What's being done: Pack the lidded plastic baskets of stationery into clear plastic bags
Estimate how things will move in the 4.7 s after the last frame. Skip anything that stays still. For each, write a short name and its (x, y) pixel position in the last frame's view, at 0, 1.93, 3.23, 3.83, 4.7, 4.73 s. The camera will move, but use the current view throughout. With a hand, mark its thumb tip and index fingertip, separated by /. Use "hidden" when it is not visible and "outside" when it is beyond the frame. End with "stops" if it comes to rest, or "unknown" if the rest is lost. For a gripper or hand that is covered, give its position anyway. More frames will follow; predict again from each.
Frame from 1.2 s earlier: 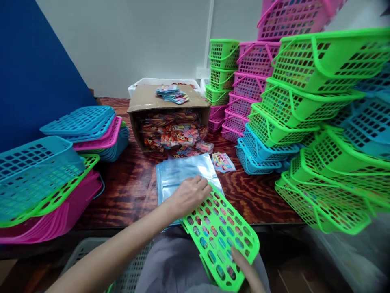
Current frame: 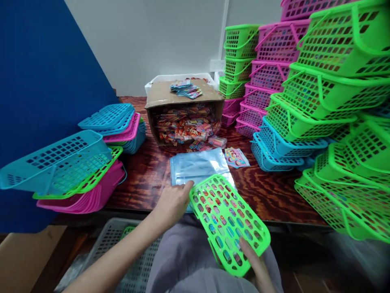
left hand: (183, 192)/(189, 187) (190, 206)/(193, 208) (189, 195)/(189, 192) (187, 195)/(193, 192) (194, 186)/(190, 182) (196, 187)/(191, 182)

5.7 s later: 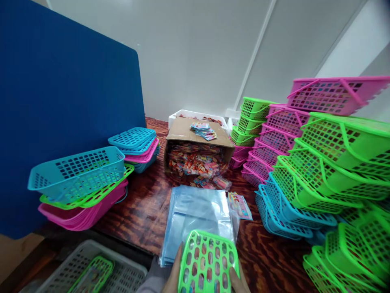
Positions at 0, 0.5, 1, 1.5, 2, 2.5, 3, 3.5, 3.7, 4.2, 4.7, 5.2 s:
green lidded plastic basket: (209, 267) outside (206, 291) (204, 211) (207, 223) (212, 223) (210, 225) stops
clear plastic bag: (206, 228) (206, 260) (206, 274) (204, 202) (207, 215) (211, 218) (210, 221) stops
left hand: (199, 291)/(189, 235) outside/(177, 262) unknown

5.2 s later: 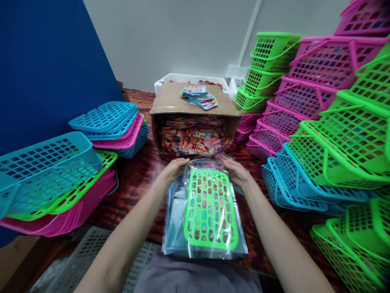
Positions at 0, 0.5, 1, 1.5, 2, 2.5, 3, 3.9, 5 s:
cartoon picture card: (245, 182) (245, 182) (245, 182) (245, 182) (245, 182) (248, 185) (251, 191) outside (216, 212)
left hand: (195, 161)/(190, 166) (187, 212)/(181, 189) (202, 256)/(194, 231) (215, 243)/(215, 231) (216, 287)/(220, 230) (217, 254)/(220, 220) (203, 266)/(221, 256) (216, 257)/(216, 255) (204, 267)/(216, 264)
right hand: (221, 162)/(224, 167) (241, 186)/(238, 180) (240, 256)/(240, 254) (240, 260)/(239, 273) (259, 196)/(259, 198) (253, 189)/(258, 191) (260, 194)/(264, 198) outside (204, 259)/(210, 236)

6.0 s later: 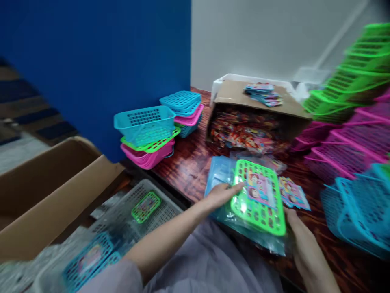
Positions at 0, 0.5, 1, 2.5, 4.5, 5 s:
green lidded plastic basket: (258, 196) (221, 212) (168, 234) (126, 220) (142, 190) hidden
clear plastic bag: (258, 200) (222, 211) (172, 227) (125, 220) (142, 190) hidden
cartoon picture card: (260, 189) (224, 202) (180, 218) (132, 221) hidden hidden

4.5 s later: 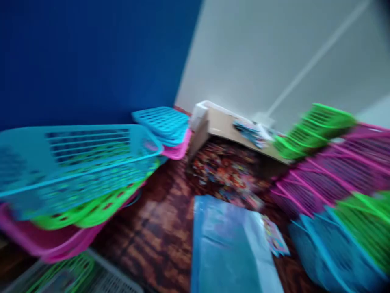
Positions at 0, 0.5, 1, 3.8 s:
pink lidded plastic basket: (372, 142) (372, 142) (372, 142) (302, 144)

